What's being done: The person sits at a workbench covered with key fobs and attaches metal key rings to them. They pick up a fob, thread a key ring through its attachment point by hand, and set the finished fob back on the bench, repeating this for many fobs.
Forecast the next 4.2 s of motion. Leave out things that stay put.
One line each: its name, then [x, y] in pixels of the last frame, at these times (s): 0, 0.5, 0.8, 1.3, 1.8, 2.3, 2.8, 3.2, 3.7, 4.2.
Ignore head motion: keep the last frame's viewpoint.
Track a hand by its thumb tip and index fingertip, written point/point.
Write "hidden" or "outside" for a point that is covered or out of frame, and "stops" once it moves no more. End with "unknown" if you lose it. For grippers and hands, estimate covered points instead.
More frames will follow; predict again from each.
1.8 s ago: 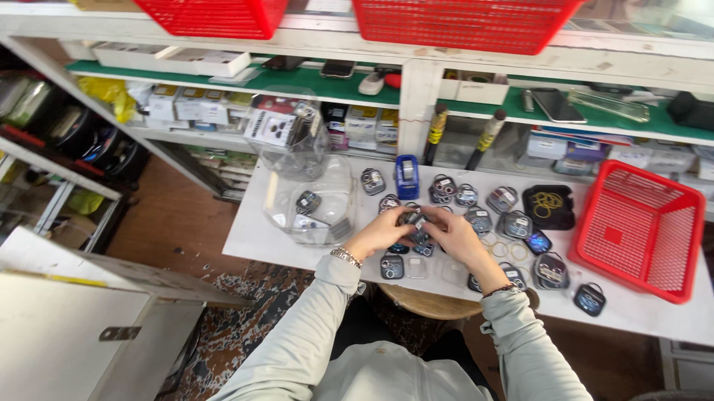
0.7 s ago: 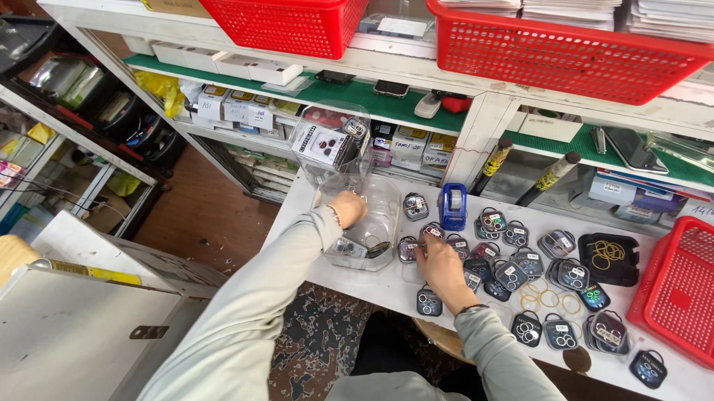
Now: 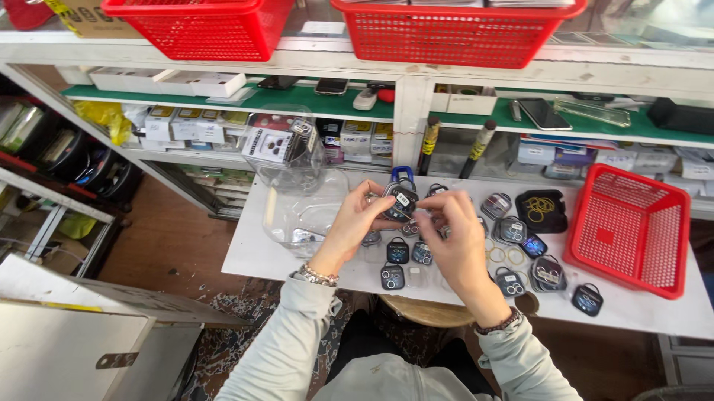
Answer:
dark labelled ring case: [402, 202] [428, 210] [431, 222] [436, 223] [384, 220] [388, 217] hidden hidden hidden [411, 222]
stack of clear ring cases: [340, 241] [340, 241] [340, 241] [340, 241] [340, 241] [347, 232] [363, 192] [410, 199] [421, 214] [413, 248]
left hand: [389, 198]/[390, 196] [422, 202]/[430, 208] [430, 219]/[432, 215] [424, 218]/[437, 220] [331, 205]/[328, 201] [341, 246]/[354, 234] [354, 203]/[360, 176] [412, 216]/[409, 191] [416, 224]/[414, 202] [419, 258]/[412, 241]
right hand: [416, 218]/[421, 207] [431, 265]/[438, 259] [454, 250]/[451, 242] [487, 222]/[479, 207] [380, 223]/[384, 214] [375, 227]/[382, 218] [378, 200]/[374, 173] [427, 211]/[438, 203] [461, 217]/[461, 214] [433, 244]/[431, 247]

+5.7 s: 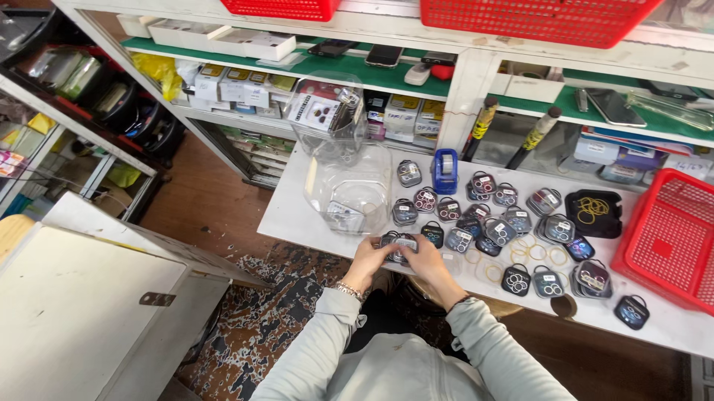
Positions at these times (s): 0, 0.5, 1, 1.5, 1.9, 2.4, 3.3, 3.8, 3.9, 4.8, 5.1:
dark labelled ring case: [448, 209] [448, 209] [448, 209] [448, 217] [483, 216] [451, 213] stops
black case with silver rings: [515, 281] [515, 281] [515, 281] [515, 281] [515, 281] [515, 281] [514, 286] [511, 287] [512, 288] [497, 267] [499, 282]
small clear plastic box: [493, 277] [493, 277] [493, 277] [493, 277] [493, 277] [493, 277] [493, 277] [493, 282] [494, 283] [467, 257] [476, 275]
left hand: [398, 241]/[389, 236] [384, 239]/[373, 240] [445, 215]/[444, 204] [444, 232]/[449, 207] [482, 235]/[490, 205] [448, 214]/[445, 203] [477, 244]/[475, 241] [479, 297]/[490, 266] [477, 297]/[488, 268] [467, 273]/[471, 244] [468, 291]/[471, 257]
right hand: [400, 244]/[408, 233] [400, 242]/[409, 226] [486, 236]/[488, 236] [500, 251]/[499, 247] [530, 238]/[524, 232] [516, 243]/[524, 227] [509, 304]/[520, 264] [507, 304]/[512, 274] [507, 305]/[513, 275] [491, 282]/[499, 253] [494, 299]/[502, 270]

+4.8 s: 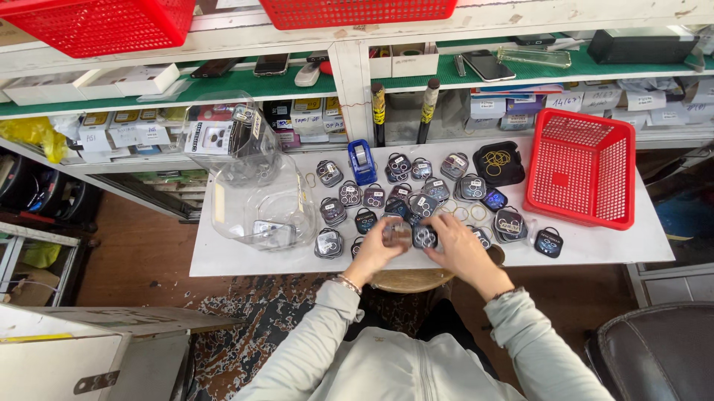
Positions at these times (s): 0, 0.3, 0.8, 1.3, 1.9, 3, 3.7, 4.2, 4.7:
black case with silver rings: [424, 235] [435, 247] stops
teal labelled ring case: [422, 205] [422, 205] [420, 204] [420, 211] [400, 205] [422, 201] [398, 213] stops
small clear plastic box: [396, 234] [411, 248] stops
left hand: [405, 248]/[403, 220] [413, 264]/[407, 232] [403, 215]/[405, 205] [403, 205]/[418, 199] [388, 203]/[395, 205] [402, 205]/[416, 197] [390, 211]/[396, 212] stops
right hand: [425, 250]/[424, 221] [436, 264]/[435, 235] [421, 220]/[429, 189] [415, 228]/[427, 190] [441, 240]/[439, 227] [452, 216]/[454, 200] [439, 246]/[444, 239] [446, 257]/[444, 247] [441, 255]/[445, 249]

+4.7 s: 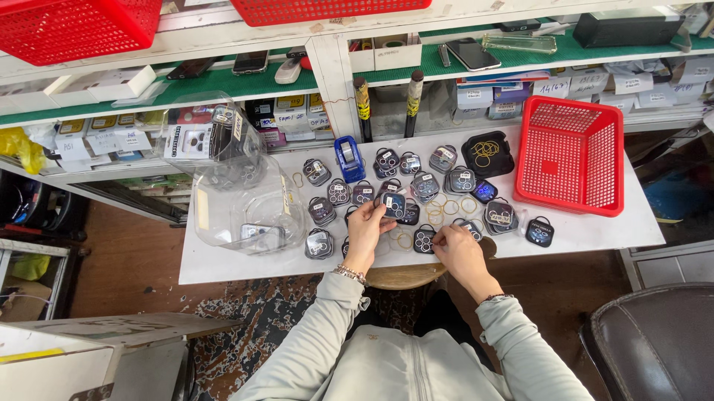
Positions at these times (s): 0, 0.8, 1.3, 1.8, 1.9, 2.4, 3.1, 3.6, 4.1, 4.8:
teal labelled ring case: [393, 205] [388, 205] [379, 206] [408, 216] [396, 200] [375, 189] hidden hidden hidden hidden
black-backed ring case: [409, 163] [409, 163] [409, 163] [409, 163] [409, 163] [409, 163] [407, 154] [404, 161] [396, 173] [391, 185]
left hand: [382, 205]/[388, 203] [376, 205]/[383, 202] [368, 210]/[369, 207] [400, 217]/[399, 211] [387, 205]/[383, 197] [367, 187]/[365, 179] [391, 167]/[395, 154] [395, 180]/[397, 157] [377, 171]/[386, 145] [372, 173]/[383, 169]
right hand: [435, 248]/[438, 242] [435, 220]/[445, 214] [429, 241]/[437, 232] [432, 222]/[433, 204] [456, 198]/[469, 180] [423, 183]/[428, 164] [406, 170]/[410, 135] [405, 182]/[414, 134] [397, 196]/[399, 149] [405, 194]/[389, 174]

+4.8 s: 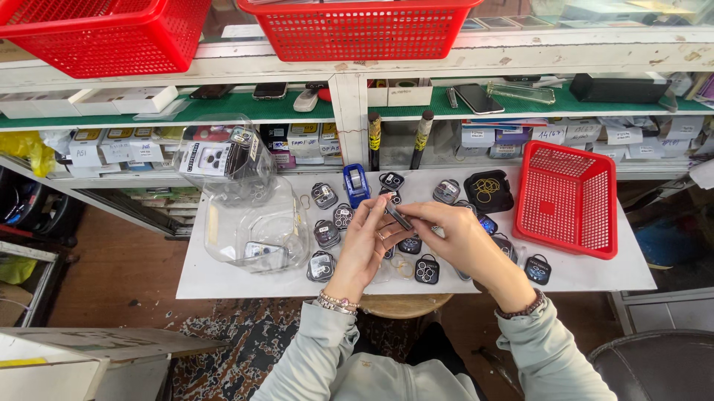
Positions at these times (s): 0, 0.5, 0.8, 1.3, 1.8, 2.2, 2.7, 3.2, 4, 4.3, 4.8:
black-backed ring case: [398, 215] [408, 204] [409, 208] [403, 216] [399, 208] [402, 210] [406, 212] [409, 213] [414, 212] stops
left hand: [381, 202]/[391, 199] [393, 207]/[398, 196] [394, 207]/[399, 199] [399, 218]/[396, 209] [394, 207]/[390, 189] [401, 207]/[402, 195] [400, 205]/[409, 196] [403, 206]/[410, 197] [403, 202]/[415, 192] [406, 209]/[406, 191] [404, 204]/[403, 200]
right hand: [413, 225]/[399, 205] [427, 209]/[415, 191] [424, 216]/[414, 189] [411, 207]/[405, 196] [412, 207]/[404, 196] [414, 210]/[407, 200] [417, 212]/[410, 201] [420, 211]/[412, 199] [427, 212]/[422, 198] [429, 207]/[424, 196] [427, 213]/[424, 200]

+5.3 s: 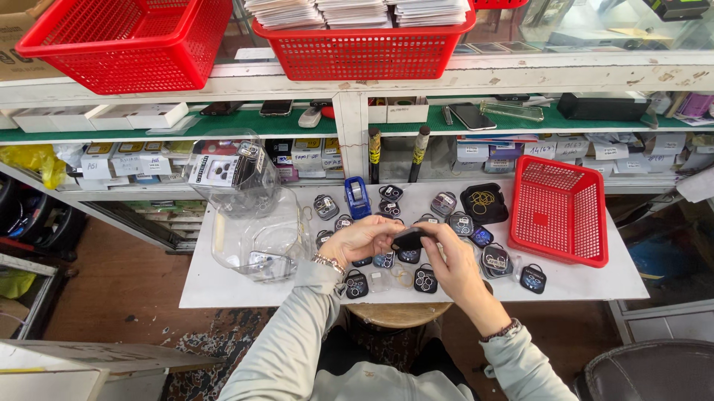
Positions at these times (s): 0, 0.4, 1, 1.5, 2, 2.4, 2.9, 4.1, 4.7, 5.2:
black-backed ring case: [409, 238] [422, 211] [423, 220] [410, 220] [403, 230] [396, 228] [399, 226] [412, 265] [409, 249] [408, 249]
left hand: [398, 227]/[403, 233] [394, 255]/[391, 253] [396, 308]/[395, 302] [391, 220]/[401, 207] [390, 229]/[405, 228] [389, 232]/[404, 229] [395, 229]/[406, 229] [399, 263]/[403, 261] [398, 243]/[396, 242] [375, 249]/[380, 222]
right hand: [423, 241]/[419, 225] [434, 219]/[437, 205] [434, 225]/[436, 213] [418, 232]/[419, 216] [400, 242]/[397, 210] [400, 238]/[397, 215] [403, 233]/[401, 213] [447, 246]/[434, 250] [440, 235]/[439, 232] [432, 234]/[434, 230]

